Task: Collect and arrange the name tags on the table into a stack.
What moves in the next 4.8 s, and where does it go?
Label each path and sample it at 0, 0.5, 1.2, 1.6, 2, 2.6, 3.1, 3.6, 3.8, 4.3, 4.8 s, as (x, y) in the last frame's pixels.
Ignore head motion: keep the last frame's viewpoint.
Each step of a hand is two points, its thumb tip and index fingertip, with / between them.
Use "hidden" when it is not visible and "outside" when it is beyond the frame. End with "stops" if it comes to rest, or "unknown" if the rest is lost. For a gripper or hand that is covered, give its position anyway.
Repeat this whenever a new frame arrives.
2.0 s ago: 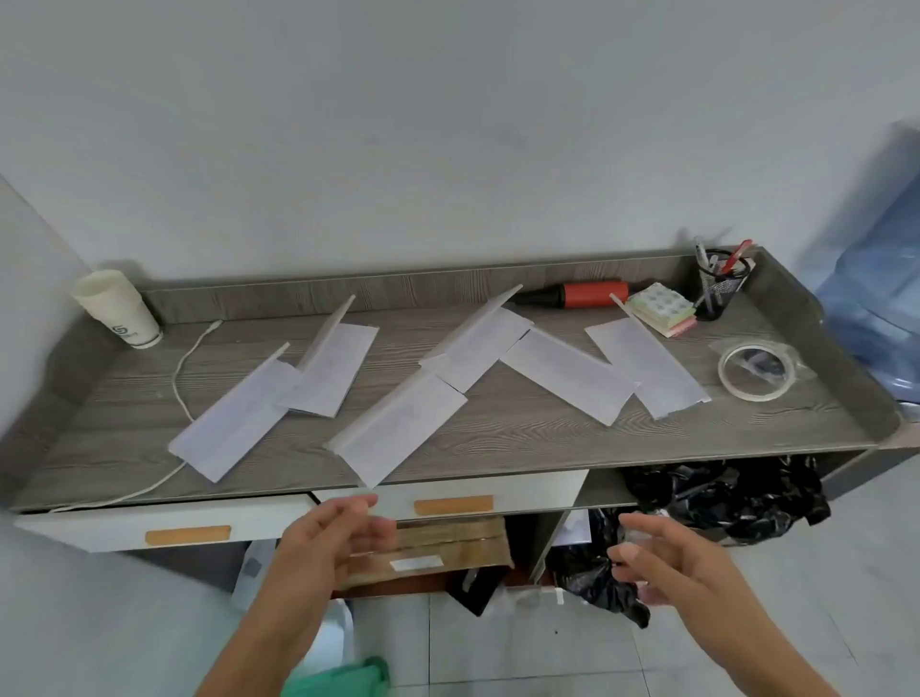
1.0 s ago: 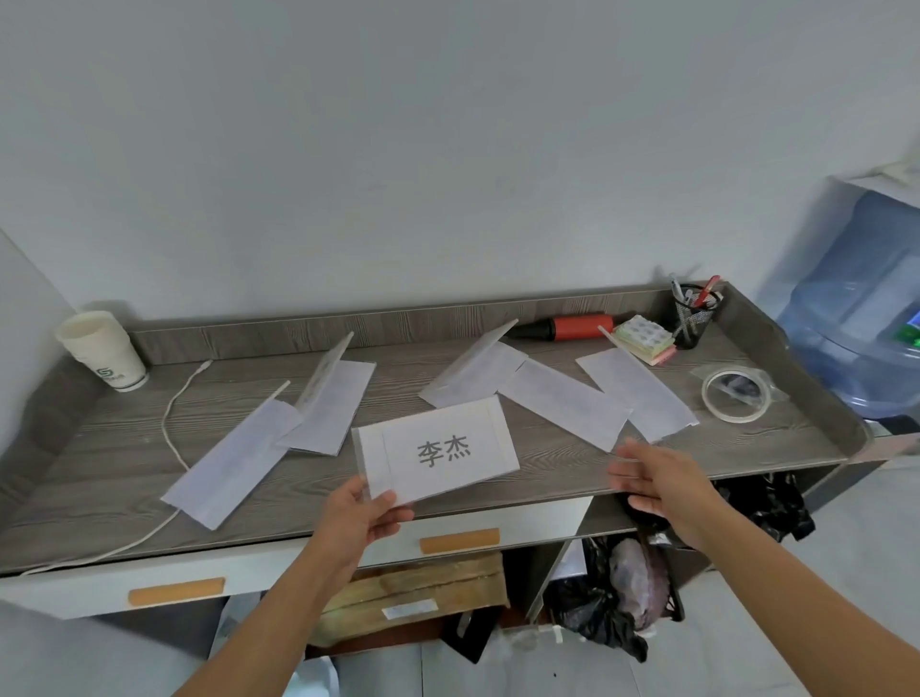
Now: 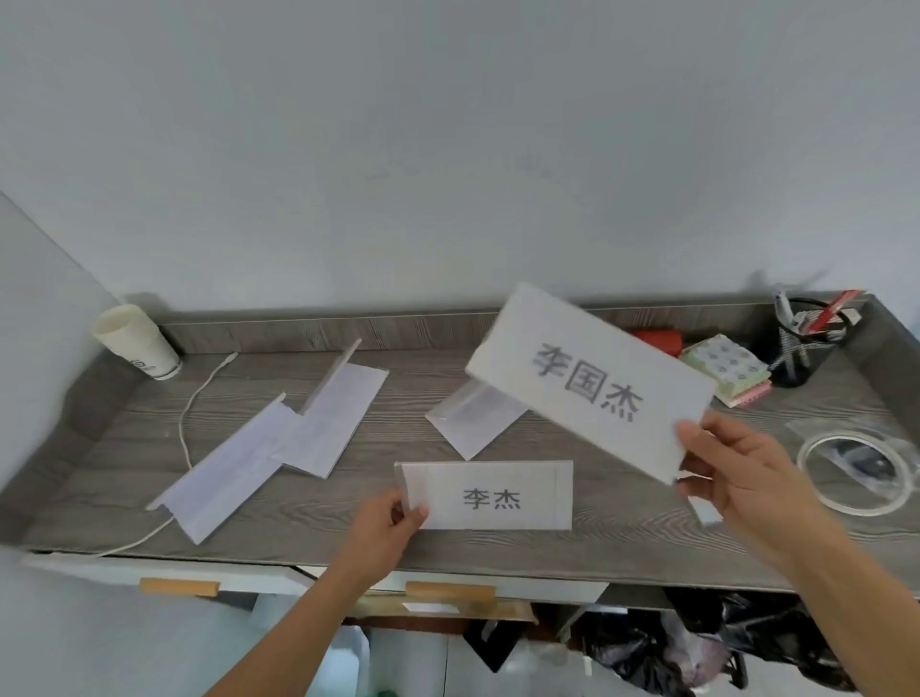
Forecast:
white name tag 李国杰: (589, 382) (485, 486) (483, 492) (483, 490) (482, 491) (479, 515) hidden hidden hidden hidden hidden
white name tag 左铉封: (703, 507) (703, 507) (703, 507) (693, 439) (683, 405) (475, 469) (480, 482) stops
white name tag 张春源: (474, 417) (474, 417) (474, 417) (474, 417) (474, 417) (474, 417) (474, 417) (474, 417) (488, 394) (466, 363) (448, 405)
left hand: (425, 504)/(428, 500) (391, 482)/(410, 474) (414, 459)/(423, 444) (414, 458)/(424, 455) (414, 456)/(427, 453) (386, 449)/(401, 445) (400, 468)/(402, 454) (407, 414)/(411, 437) (437, 401)/(437, 424) (418, 368)/(413, 365) (372, 410)/(365, 408)
right hand: (683, 430)/(662, 427) (564, 484)/(552, 488) (737, 490)/(688, 504) (758, 494)/(752, 496) (733, 455)/(726, 456) (584, 486)/(565, 489) (572, 489)/(580, 471) (558, 482)/(557, 443) (558, 476)/(557, 438) (552, 474)/(558, 435) (584, 402)/(584, 386)

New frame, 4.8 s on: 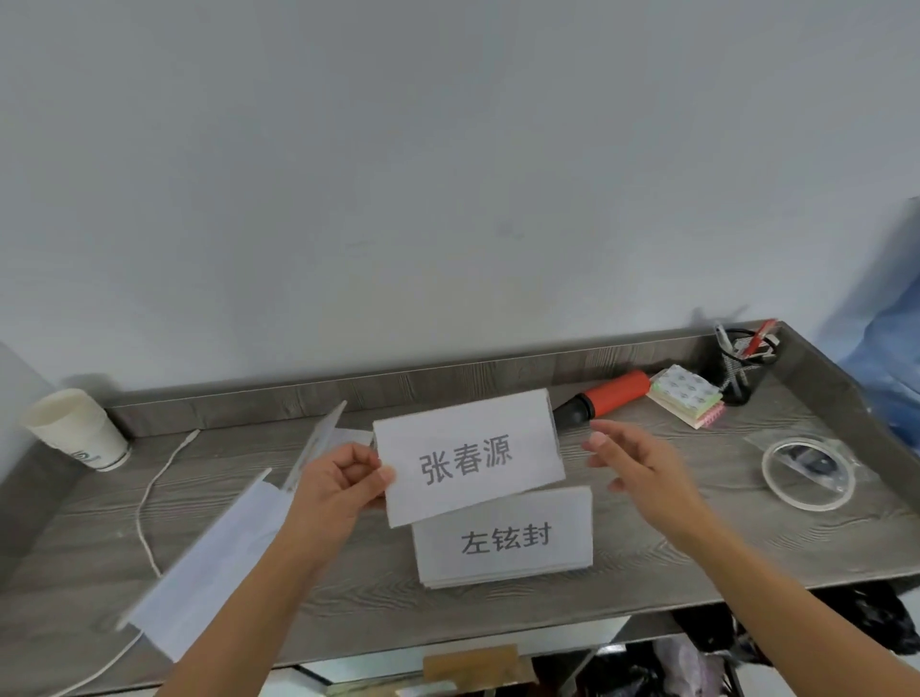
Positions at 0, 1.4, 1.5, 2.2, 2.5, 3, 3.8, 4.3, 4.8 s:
white name tag 张春源: (469, 457) (501, 525) (501, 525) (501, 525) (501, 525) hidden hidden hidden hidden
white name tag 左亮平: (325, 446) (324, 481) (332, 470) (492, 421) (501, 413) (506, 518) stops
white name tag 余世芬: (210, 566) (210, 566) (210, 566) (210, 566) (210, 566) (210, 566) (220, 558) (288, 468) (472, 436)
left hand: (388, 473)/(383, 471) (297, 488)/(298, 487) (293, 470)/(297, 478) (437, 456)/(461, 436) (446, 474)/(395, 393) (418, 519)/(421, 519) (197, 581)/(171, 558) (212, 517)/(225, 478) (390, 452)/(411, 414)
right hand: (593, 438)/(587, 423) (582, 503)/(576, 469) (583, 500)/(580, 466) (574, 400)/(561, 396) (597, 412)/(591, 394) (590, 515)/(591, 505) (495, 507)/(497, 469) (487, 496)/(491, 471) (574, 419)/(556, 425)

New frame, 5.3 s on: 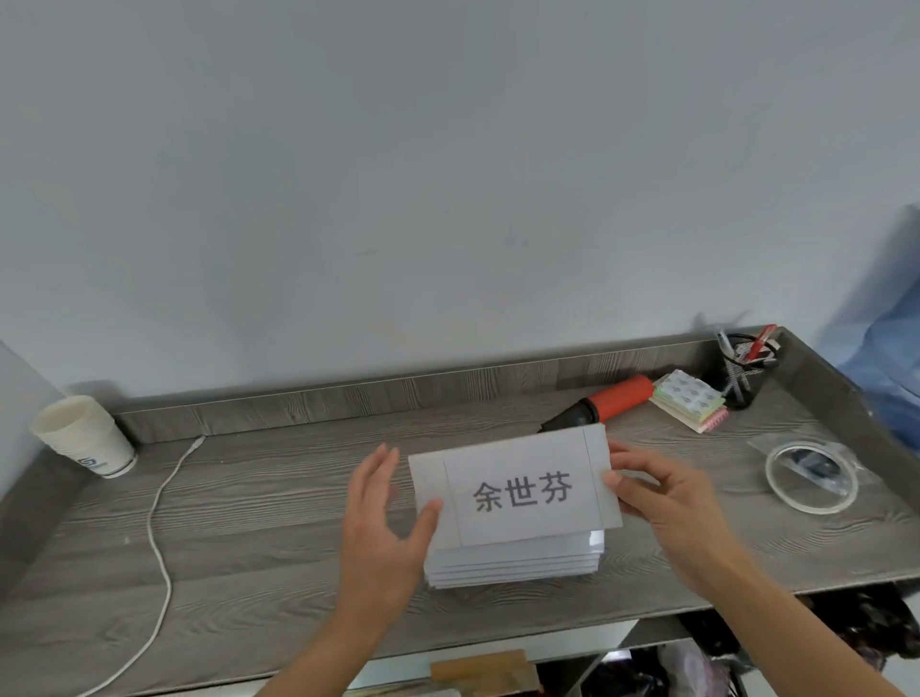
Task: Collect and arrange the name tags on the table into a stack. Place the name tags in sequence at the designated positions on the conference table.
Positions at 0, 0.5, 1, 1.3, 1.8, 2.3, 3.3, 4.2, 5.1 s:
white name tag 余世芬: (516, 489) (520, 509) (505, 517) (542, 580) outside hidden hidden hidden hidden
left hand: (436, 498)/(403, 446) (438, 514)/(406, 484) (448, 478)/(437, 464) (490, 522)/(483, 493) outside unknown
right hand: (606, 479)/(596, 470) (587, 512)/(608, 475) (569, 480)/(580, 455) (647, 553)/(674, 522) outside unknown

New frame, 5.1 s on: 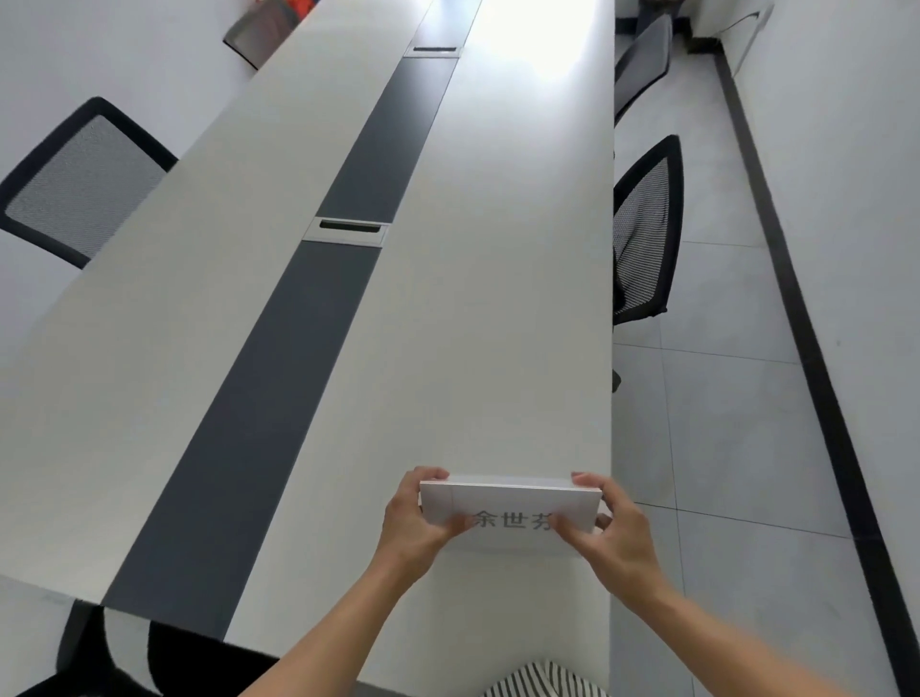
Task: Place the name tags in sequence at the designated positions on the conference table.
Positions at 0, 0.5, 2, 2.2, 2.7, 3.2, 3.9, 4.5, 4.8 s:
white name tag 左亮平: hidden hidden hidden hidden hidden hidden (470, 494) (503, 472) (473, 444)
white name tag 余世芬: (510, 517) (505, 510) (270, 313) (283, 311) (288, 316) stops
left hand: (477, 521)/(450, 478) (455, 510)/(458, 469) (257, 421)/(236, 413) (264, 416)/(243, 406) (256, 408)/(243, 406) (258, 410)/(243, 408) (413, 498)/(428, 440) (435, 439)/(446, 440) (396, 433)/(417, 433)
right hand: (551, 517)/(568, 484) (543, 530)/(554, 482) (296, 297)/(299, 294) (310, 301)/(318, 298) (318, 320)/(316, 300) (319, 323)/(330, 285) (474, 447)/(499, 418) (563, 463)/(566, 459) (551, 404)/(539, 438)

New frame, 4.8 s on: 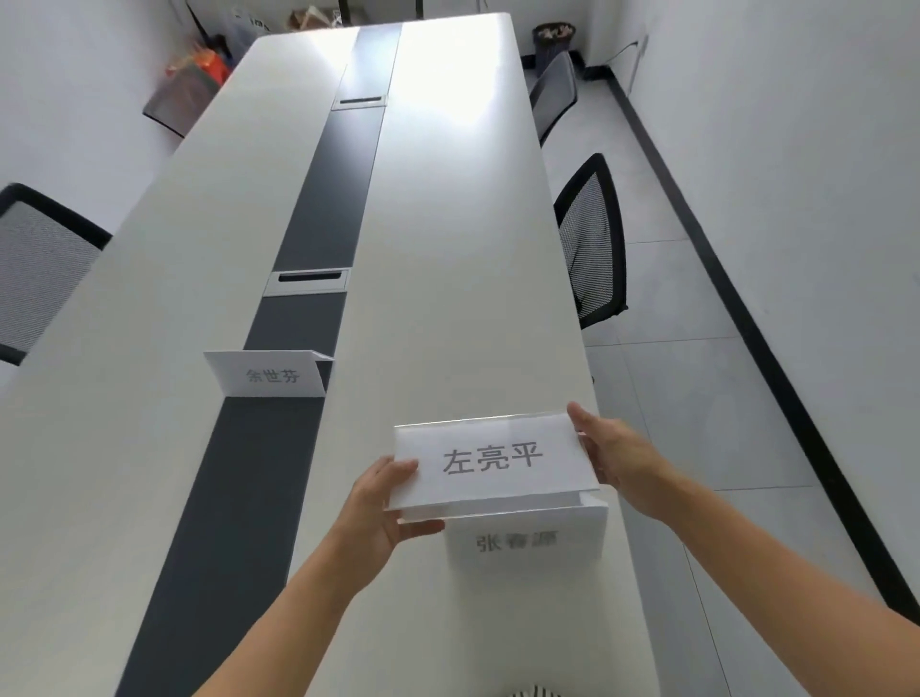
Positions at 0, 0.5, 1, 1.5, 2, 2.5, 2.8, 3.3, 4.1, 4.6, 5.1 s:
white name tag 张春源: (523, 540) (548, 531) (465, 534) outside outside hidden outside outside outside outside outside
white name tag 左亮平: (493, 461) (411, 558) outside hidden hidden hidden hidden outside outside outside outside
left hand: (418, 466)/(433, 463) (346, 593)/(365, 578) outside unknown
right hand: (559, 408)/(548, 444) (569, 549)/(564, 502) (518, 475)/(509, 461) outside outside outside outside outside outside outside outside

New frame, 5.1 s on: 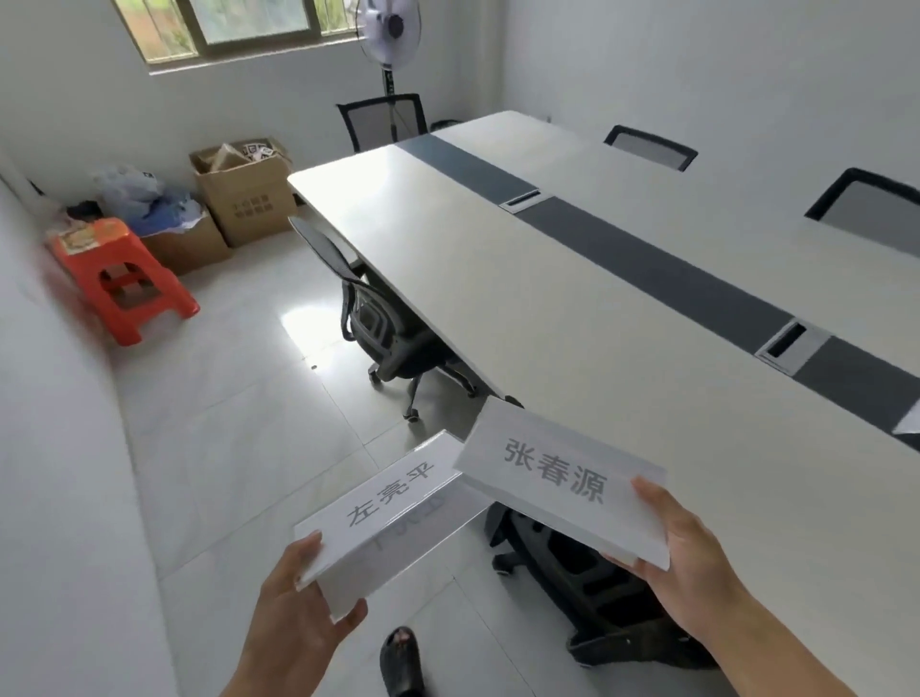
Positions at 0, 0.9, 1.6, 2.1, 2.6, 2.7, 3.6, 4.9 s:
white name tag 张春源: (562, 477) (739, 377) (754, 365) (759, 355) (760, 351) (761, 350) hidden hidden
white name tag 左亮平: (392, 510) (554, 324) (601, 324) (617, 337) (597, 334) (596, 329) (323, 303) (278, 154)
left hand: (334, 535)/(347, 539) (517, 305)/(523, 313) (575, 304)/(577, 317) (595, 316)/(588, 329) (572, 313)/(565, 328) (570, 310)/(566, 324) (273, 293)/(296, 310) (249, 137)/(265, 152)
right hand: (631, 482)/(609, 474) (752, 401)/(754, 409) (783, 378)/(795, 373) (754, 363)/(773, 339) (753, 364)/(776, 332) (755, 363)/(777, 331) (367, 283)/(367, 302) (298, 152)/(312, 154)

